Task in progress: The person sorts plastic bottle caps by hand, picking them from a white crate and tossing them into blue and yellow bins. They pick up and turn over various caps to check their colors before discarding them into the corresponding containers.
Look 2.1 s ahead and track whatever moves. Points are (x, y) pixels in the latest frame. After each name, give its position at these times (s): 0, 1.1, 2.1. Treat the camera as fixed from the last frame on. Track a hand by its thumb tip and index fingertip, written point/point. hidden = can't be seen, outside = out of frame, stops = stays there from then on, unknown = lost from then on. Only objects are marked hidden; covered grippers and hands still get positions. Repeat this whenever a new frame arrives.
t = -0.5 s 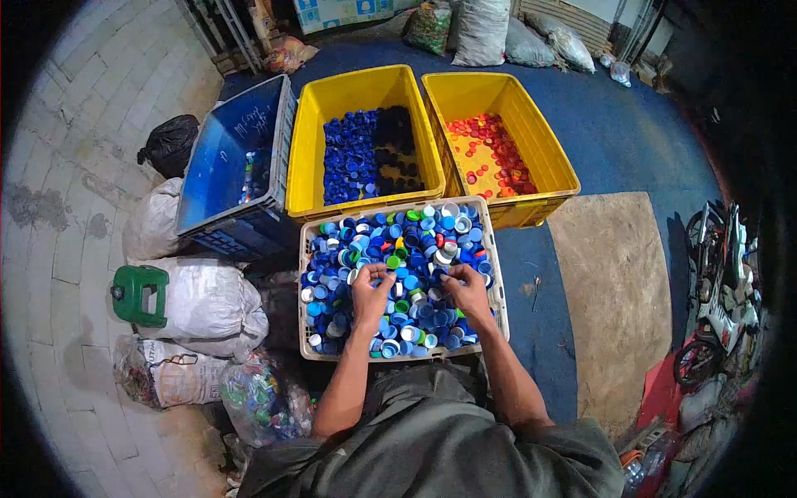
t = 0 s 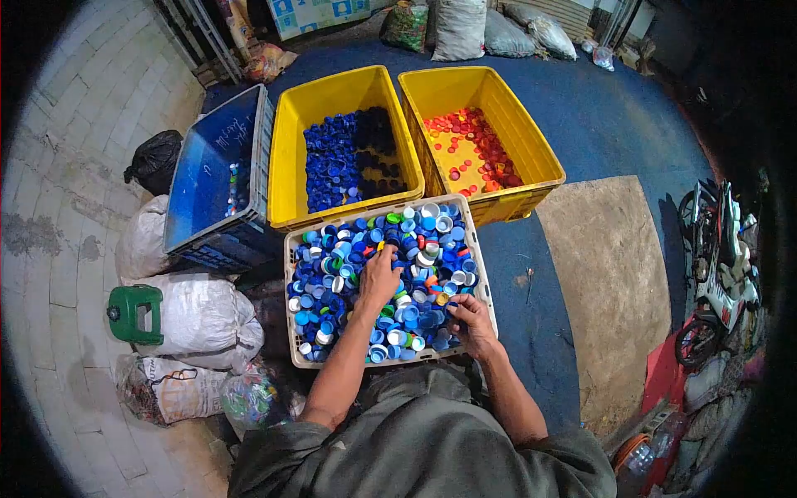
handful of dark blue bottle caps: (453, 314) (427, 290) hidden
left hand: (402, 269)/(394, 251) (366, 257)/(370, 251) (317, 197)/(330, 199)
right hand: (451, 307)/(453, 303) (437, 279)/(425, 270) (421, 188)/(419, 179)

